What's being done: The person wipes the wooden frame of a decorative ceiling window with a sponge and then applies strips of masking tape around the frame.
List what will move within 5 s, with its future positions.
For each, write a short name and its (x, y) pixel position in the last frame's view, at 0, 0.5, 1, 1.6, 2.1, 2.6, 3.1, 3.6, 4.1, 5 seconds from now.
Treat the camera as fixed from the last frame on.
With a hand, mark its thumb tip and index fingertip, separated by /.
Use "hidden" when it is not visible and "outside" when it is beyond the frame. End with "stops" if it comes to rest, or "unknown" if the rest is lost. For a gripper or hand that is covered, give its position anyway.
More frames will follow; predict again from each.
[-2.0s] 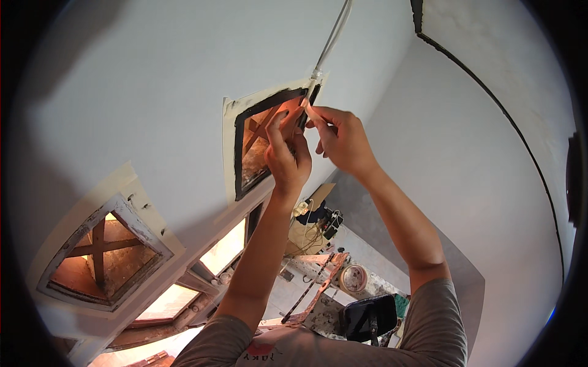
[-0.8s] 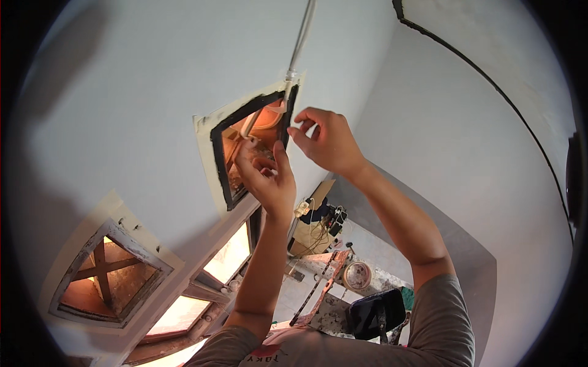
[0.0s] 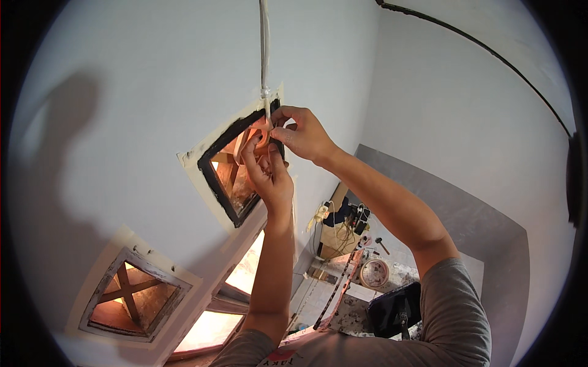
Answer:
left hand: (274, 150)/(260, 135) (261, 150)/(258, 136) (268, 154)/(256, 136) (270, 147)/(264, 125) (270, 143)/(266, 132) (269, 149)/(263, 132) (270, 146)/(266, 132) (249, 141)/(264, 137) (263, 133)/(263, 131) (271, 135)/(266, 131)
right hand: (266, 130)/(272, 129) (272, 137)/(270, 127) (269, 135)/(270, 124) (276, 142)/(268, 126) (283, 146)/(278, 125) (275, 133)/(268, 126) (278, 136)/(287, 136) (265, 146)/(269, 142) (287, 140)/(282, 127) (285, 133)/(276, 121)

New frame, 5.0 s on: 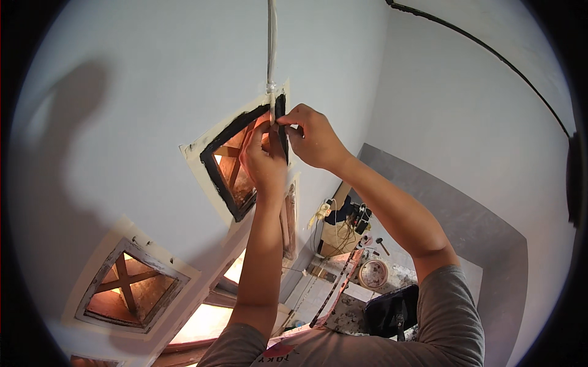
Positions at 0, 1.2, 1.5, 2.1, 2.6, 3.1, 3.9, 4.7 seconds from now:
left hand: (276, 130)/(272, 126) (267, 141)/(269, 128) (264, 132)/(266, 127) (265, 134)/(254, 128) (272, 135)/(270, 129) (260, 148)/(264, 130) (261, 138)/(258, 131) (271, 149)/(266, 133)
right hand: (290, 128)/(282, 116) (278, 140)/(274, 132) (279, 132)/(275, 135) (279, 128)/(276, 129) (281, 131)/(275, 125) (273, 142)/(275, 140) (276, 138)/(276, 135) (270, 135)/(275, 132)

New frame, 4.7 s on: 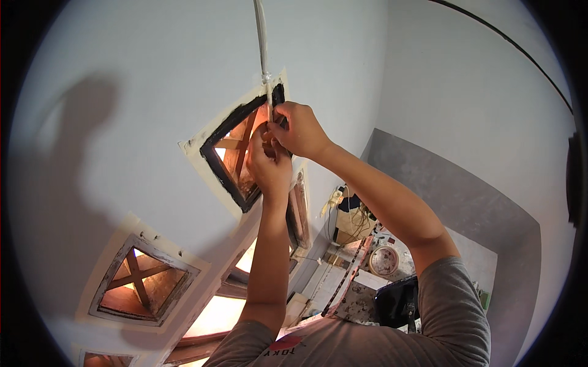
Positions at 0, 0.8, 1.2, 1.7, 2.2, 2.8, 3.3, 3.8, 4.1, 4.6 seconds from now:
strip of masking tape: (270, 124) (270, 128) (271, 131) (271, 124) (265, 126) (267, 123) (268, 122) (264, 115) (265, 109) (272, 120)
left hand: (273, 139)/(266, 124) (267, 140)/(270, 129) (274, 141)/(270, 127) (265, 133)/(263, 127) (270, 133)/(264, 127) (268, 130)/(263, 126) (271, 126)/(262, 126) (266, 116)/(256, 116) (271, 120)/(261, 122) (336, 219)/(329, 207)
right hand: (271, 126)/(276, 123) (277, 134)/(284, 133) (276, 136)/(278, 135) (294, 120)/(286, 111) (463, 209)/(464, 178) (493, 305)/(492, 300) (485, 284)/(484, 280) (480, 278)/(480, 276) (480, 278)/(480, 276) (476, 266)/(477, 259)

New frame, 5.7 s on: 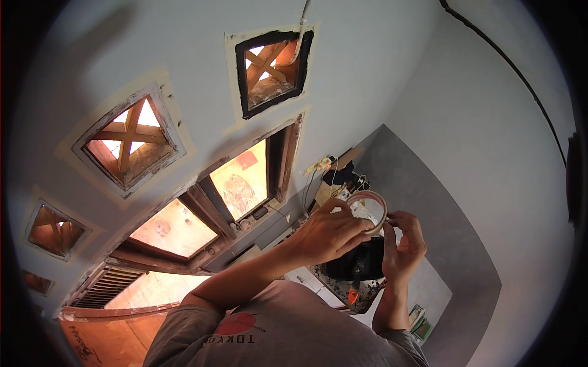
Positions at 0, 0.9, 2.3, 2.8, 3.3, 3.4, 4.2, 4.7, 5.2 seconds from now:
roll of masking tape: (365, 212) (318, 211) (311, 187) (300, 159) (297, 165) (304, 171) (382, 149) (359, 199) (350, 215)
strip of masking tape: hidden (367, 228) (311, 155) (318, 156) (325, 167) (328, 167) (389, 168) (415, 169) (380, 144)
left hand: (367, 241)/(370, 228) (326, 227)/(327, 210) (302, 158)/(300, 151) (299, 156)/(309, 138) (309, 155)/(311, 145) (308, 161)/(310, 151) (391, 179)/(399, 172) (355, 216)/(363, 207) (344, 229)/(354, 225)
right hand: (385, 227)/(390, 219) (406, 234)/(412, 229) (323, 164)/(316, 156) (324, 156)/(329, 154) (329, 157)/(335, 163) (328, 158)/(333, 163) (350, 136)/(353, 138) (411, 153)/(421, 126) (375, 126)/(375, 118)

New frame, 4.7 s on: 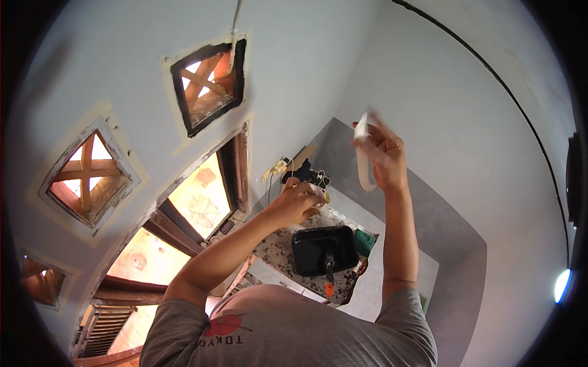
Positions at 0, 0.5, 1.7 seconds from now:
roll of masking tape: (314, 195) (308, 212) (305, 210)
strip of masking tape: (362, 154) (319, 137) (234, 88)
left hand: (314, 212)/(319, 201) (306, 227)/(314, 220) (225, 84)/(218, 72)
right hand: (355, 140)/(361, 112) (311, 121)/(310, 113) (230, 80)/(237, 83)

